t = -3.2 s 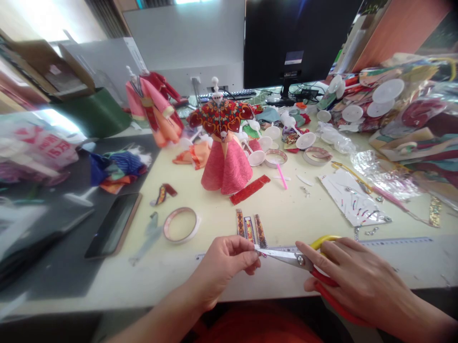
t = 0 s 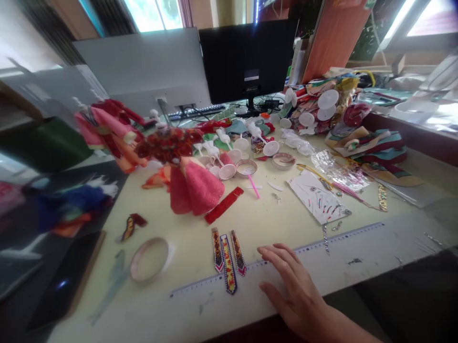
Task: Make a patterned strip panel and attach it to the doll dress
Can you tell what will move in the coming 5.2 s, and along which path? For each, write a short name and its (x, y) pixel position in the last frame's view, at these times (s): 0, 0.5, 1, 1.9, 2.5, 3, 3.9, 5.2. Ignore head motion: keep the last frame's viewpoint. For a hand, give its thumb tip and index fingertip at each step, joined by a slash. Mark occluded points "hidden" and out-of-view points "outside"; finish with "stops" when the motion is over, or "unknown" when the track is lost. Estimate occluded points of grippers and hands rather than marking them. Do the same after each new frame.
right hand: (269, 281)/(263, 253) (268, 280)/(260, 255) (252, 271)/(242, 261) (239, 269)/(231, 278) (239, 262)/(233, 272) (242, 256)/(241, 266) (239, 228)/(238, 232) (240, 229)/(239, 233)

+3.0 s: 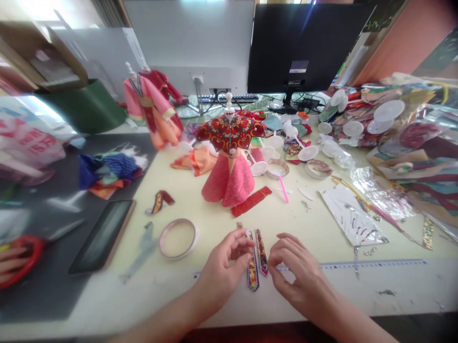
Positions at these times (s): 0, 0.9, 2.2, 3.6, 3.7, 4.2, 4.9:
left hand: (251, 256)/(252, 235) (271, 268)/(270, 252) (269, 267)/(271, 250) (272, 280)/(270, 243) (273, 282)/(269, 243) (275, 289)/(272, 250) (275, 289)/(273, 249)
right hand: (276, 259)/(275, 269) (266, 228)/(264, 232) (267, 230)/(266, 234) (267, 228)/(262, 226) (267, 228)/(261, 225) (266, 228)/(259, 224) (264, 228)/(258, 222)

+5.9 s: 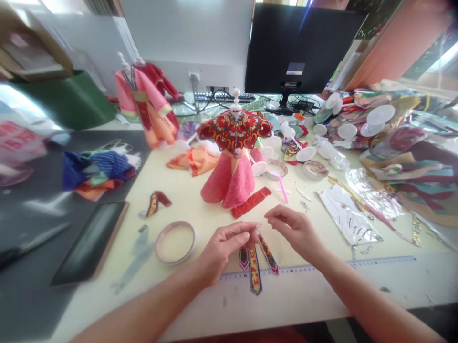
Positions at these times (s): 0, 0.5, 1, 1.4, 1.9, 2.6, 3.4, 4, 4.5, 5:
short patterned strip with pink chevron tip: (243, 256) (243, 256) (243, 256) (244, 240) (243, 262) (244, 264) stops
short patterned strip with pink chevron tip: (268, 253) (268, 253) (268, 253) (268, 246) (270, 257) (267, 245) (263, 232) stops
left hand: (250, 234)/(261, 228) (256, 237)/(264, 231) (249, 230)/(250, 215) (245, 256)/(253, 244) (245, 285)/(250, 270) (244, 269)/(248, 253) (242, 268)/(246, 256) (242, 268)/(246, 254) (254, 280)/(248, 249) (256, 277)/(249, 247)
right hand: (270, 218)/(266, 221) (263, 229)/(256, 233) (264, 231)/(262, 237) (268, 250)/(263, 245) (268, 267)/(261, 258) (258, 245)/(250, 238) (253, 249)/(243, 242) (254, 248)/(244, 241) (257, 250)/(245, 240) (279, 287)/(266, 271)

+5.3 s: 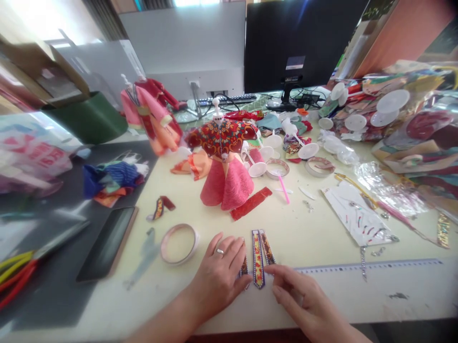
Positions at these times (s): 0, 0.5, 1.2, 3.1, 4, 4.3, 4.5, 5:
short patterned strip with pink chevron tip: (268, 249) (268, 249) (268, 249) (268, 249) (269, 258) (269, 258) (269, 259) (269, 264)
left hand: (252, 276)/(248, 247) (239, 247)/(245, 252) (238, 237)/(244, 241) (253, 227)/(243, 208) (249, 226)/(251, 220) (249, 227)/(249, 234) (248, 229)/(248, 236) (246, 232)/(248, 240)
right hand: (274, 285)/(262, 274) (249, 236)/(241, 234) (252, 226)/(244, 226) (263, 216)/(256, 219) (257, 228)/(259, 233) (255, 228)/(258, 234) (255, 230)/(259, 236) (255, 231)/(259, 239)

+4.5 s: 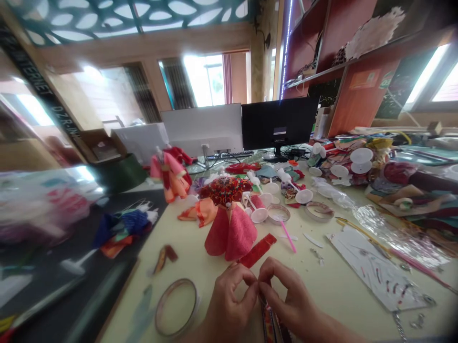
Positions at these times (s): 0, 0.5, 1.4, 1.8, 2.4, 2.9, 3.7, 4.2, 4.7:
long blue-edged yellow patterned strip: (268, 322) (269, 330) (269, 337) (269, 335) (269, 337) (269, 333) stops
left hand: (255, 282)/(256, 292) (253, 286)/(256, 297) (254, 282)/(257, 293) (255, 284)/(258, 287) (255, 287)/(256, 296) (256, 283)/(256, 295) (257, 287)/(259, 298) (258, 289)/(258, 301) (258, 281)/(255, 291)
right hand: (262, 283)/(267, 292) (263, 286)/(267, 295) (264, 286)/(268, 294) (261, 279)/(266, 291) (261, 283)/(265, 294) (263, 275)/(265, 284) (265, 285)/(260, 291) (267, 286)/(263, 295) (268, 274)/(273, 288)

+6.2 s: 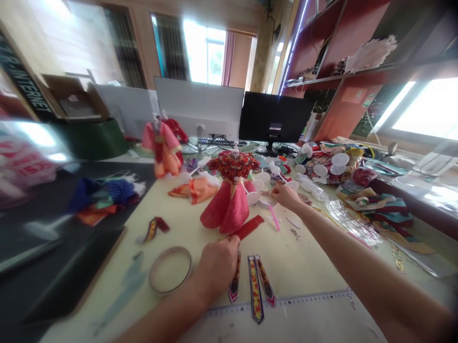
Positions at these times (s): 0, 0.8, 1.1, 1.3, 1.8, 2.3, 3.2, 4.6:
long blue-edged yellow patterned strip: (255, 289) (255, 289) (251, 289) (249, 286) (252, 275) (251, 281) stops
left hand: (235, 246)/(236, 253) (251, 262)/(249, 266) (251, 263)/(248, 271) (250, 261)/(247, 270) (250, 254)/(249, 262) (249, 256)/(248, 263) (249, 259)/(249, 265) (249, 259)/(249, 265)
right hand: (269, 193)/(271, 190) (262, 248)/(258, 250) (263, 245)/(259, 248) (264, 243)/(260, 247) (259, 251)/(260, 257) (259, 254)/(261, 262) (262, 258)/(262, 264) (263, 261)/(263, 264)

